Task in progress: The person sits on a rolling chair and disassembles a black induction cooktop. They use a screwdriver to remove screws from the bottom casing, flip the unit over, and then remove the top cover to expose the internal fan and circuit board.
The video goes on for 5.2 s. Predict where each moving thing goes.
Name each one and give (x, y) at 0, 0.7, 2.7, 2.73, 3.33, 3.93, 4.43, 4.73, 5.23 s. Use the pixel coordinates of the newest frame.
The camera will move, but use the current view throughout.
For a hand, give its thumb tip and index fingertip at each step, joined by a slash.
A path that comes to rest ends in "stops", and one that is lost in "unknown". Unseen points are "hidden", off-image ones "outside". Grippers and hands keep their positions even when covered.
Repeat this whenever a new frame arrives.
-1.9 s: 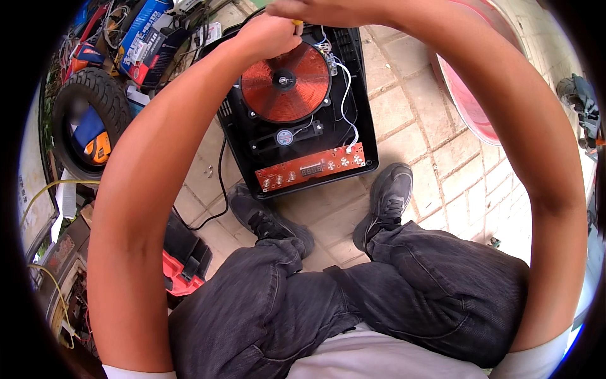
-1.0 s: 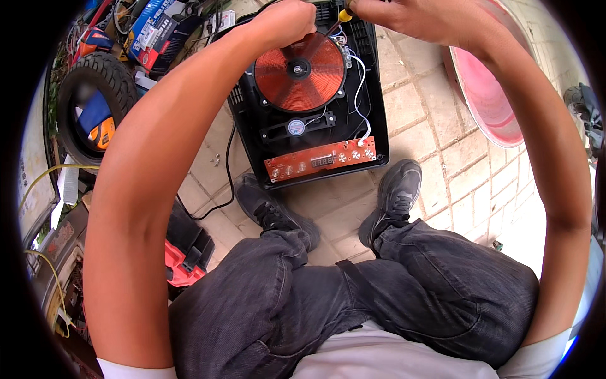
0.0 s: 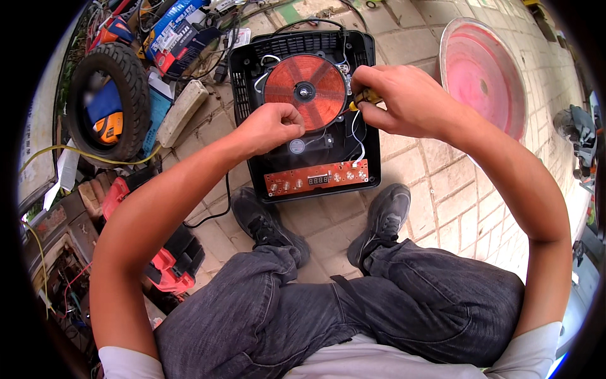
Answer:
yellow and black screwdriver: (358, 102) (354, 109) (347, 115) (348, 113) (346, 110) (358, 105) (370, 99) (302, 109) (280, 111)
left hand: (303, 131)/(299, 129) (329, 124)/(337, 115) (348, 124)/(342, 119) (349, 123)/(342, 119) (342, 123)/(337, 117) (335, 118)/(337, 119) (332, 124)/(330, 123) (244, 135)/(250, 135) (266, 132)/(275, 118)
right hand: (364, 106)/(365, 91) (359, 111)/(367, 95) (357, 130)/(361, 112) (358, 131)/(362, 113) (362, 124)/(359, 109) (376, 127)/(362, 114) (389, 109)/(384, 88) (321, 117)/(310, 103) (293, 119)/(286, 106)

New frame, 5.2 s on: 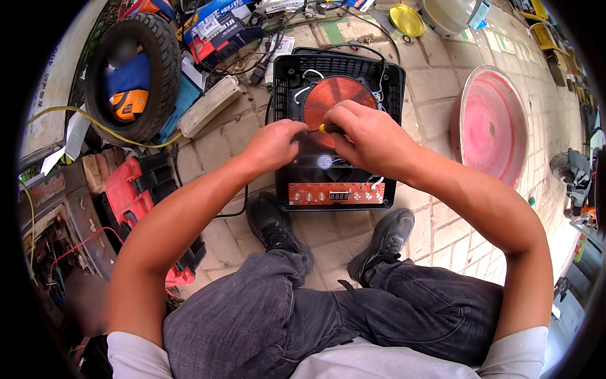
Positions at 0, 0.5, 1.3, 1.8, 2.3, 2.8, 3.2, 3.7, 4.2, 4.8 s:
yellow and black screwdriver: (326, 128) (319, 127) hidden hidden hidden hidden (360, 103) (423, 192) (414, 186) (415, 186)
left hand: (295, 142)/(305, 131) (296, 142)/(304, 130) (297, 147)/(299, 135) (302, 142)/(301, 132) (299, 139)/(297, 128) (309, 132)/(306, 129) (305, 136)/(300, 130) (225, 159)/(228, 158) (215, 163)/(219, 159) (222, 169)/(225, 161)
right hand: (336, 138)/(332, 124) (331, 135)/(330, 126) (286, 155)/(287, 145) (280, 150)/(277, 140) (304, 147)/(292, 132) (319, 134)/(310, 124) (376, 102)/(370, 87) (425, 188)/(422, 183) (422, 182)/(416, 170) (423, 175)/(417, 163)

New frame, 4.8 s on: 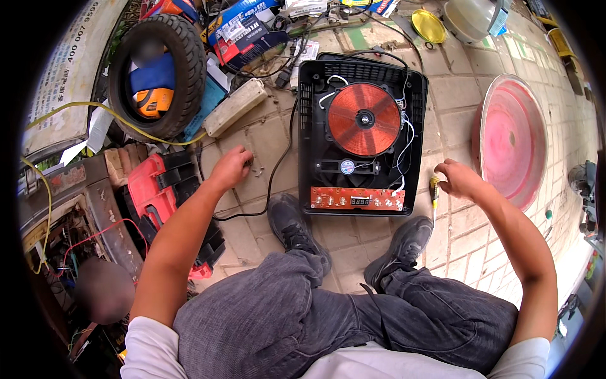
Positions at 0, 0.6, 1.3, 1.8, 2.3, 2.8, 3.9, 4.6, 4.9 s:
round copper induction coil: (365, 119) (365, 119) (365, 119) (363, 119) (370, 104) (387, 81) (386, 82) (385, 76) (389, 89)
left hand: (246, 169)/(249, 161) (250, 170)/(253, 164) (279, 137)/(280, 130) (334, 126)/(330, 114) (317, 107)/(325, 106) (335, 77)/(341, 82) (363, 97)/(355, 87) (359, 84)/(345, 77) (359, 93)/(352, 82)
right hand: (443, 184)/(438, 171) (441, 183)/(436, 169) (414, 148)/(408, 144) (401, 139)/(395, 128) (411, 107)/(405, 108) (424, 78)/(424, 83) (410, 117)/(411, 113) (405, 118)/(408, 115) (409, 109)/(405, 107)

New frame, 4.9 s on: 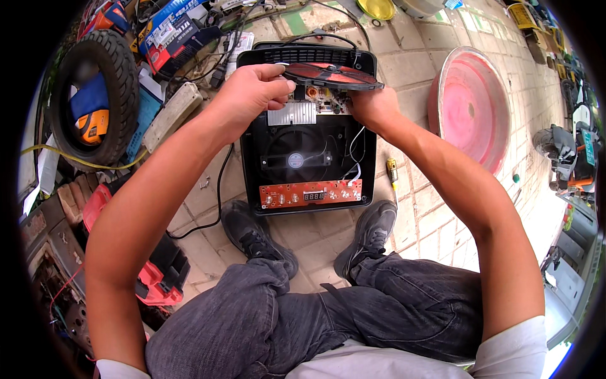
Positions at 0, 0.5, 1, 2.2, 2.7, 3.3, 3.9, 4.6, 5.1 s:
round copper induction coil: (329, 74) (331, 63) (331, 56) (328, 41) (325, 41) (328, 37) (293, 20) (263, 34) (259, 39)
left hand: (295, 83)/(288, 72) (293, 63)/(285, 55) (293, 56)/(284, 52) (283, 38)/(274, 28) (279, 39)/(269, 33) (280, 43)/(268, 40) (244, 44)/(239, 48) (230, 60)/(226, 65) (224, 64)/(224, 69)
right hand: (355, 92)/(351, 90) (357, 98)/(359, 94) (359, 98)/(359, 95) (374, 52)/(376, 49) (372, 46)/(373, 49) (380, 36)/(374, 41) outside outside (279, 4)/(282, 9)

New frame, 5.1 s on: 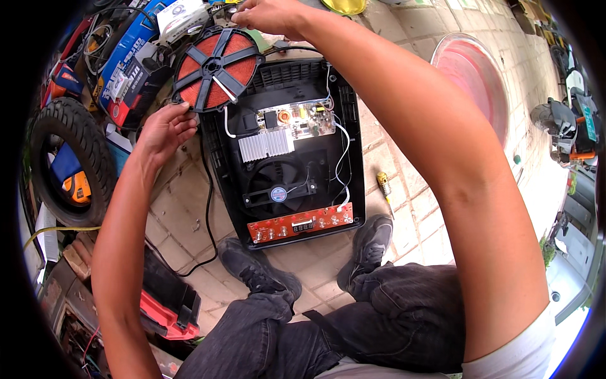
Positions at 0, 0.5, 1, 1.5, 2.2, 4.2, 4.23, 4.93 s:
left hand: (185, 103)/(188, 107) (181, 108)/(187, 119) (207, 203)/(214, 215) (183, 356)/(181, 332) (226, 344)/(215, 323) (229, 342)/(222, 322) stops
right hand: (229, 22)/(236, 24) (321, 12)/(323, 16) (429, 202)/(421, 190) (377, 189)/(373, 181) (368, 176)/(365, 173) (342, 177)/(338, 154) (343, 174)/(337, 151) (334, 164)/(330, 142)

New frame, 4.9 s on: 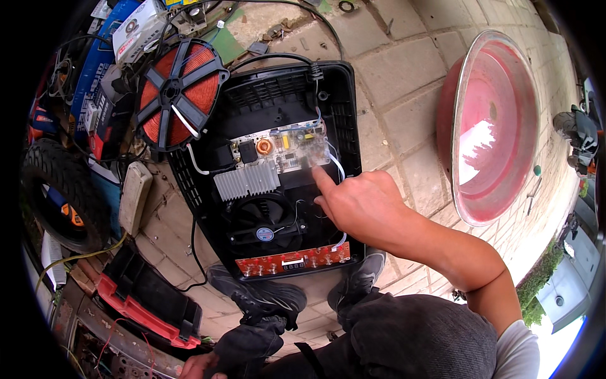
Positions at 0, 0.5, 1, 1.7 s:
right hand: (328, 201)/(324, 171) (325, 206)/(326, 173) (327, 204)/(332, 173) (332, 165)/(338, 168)

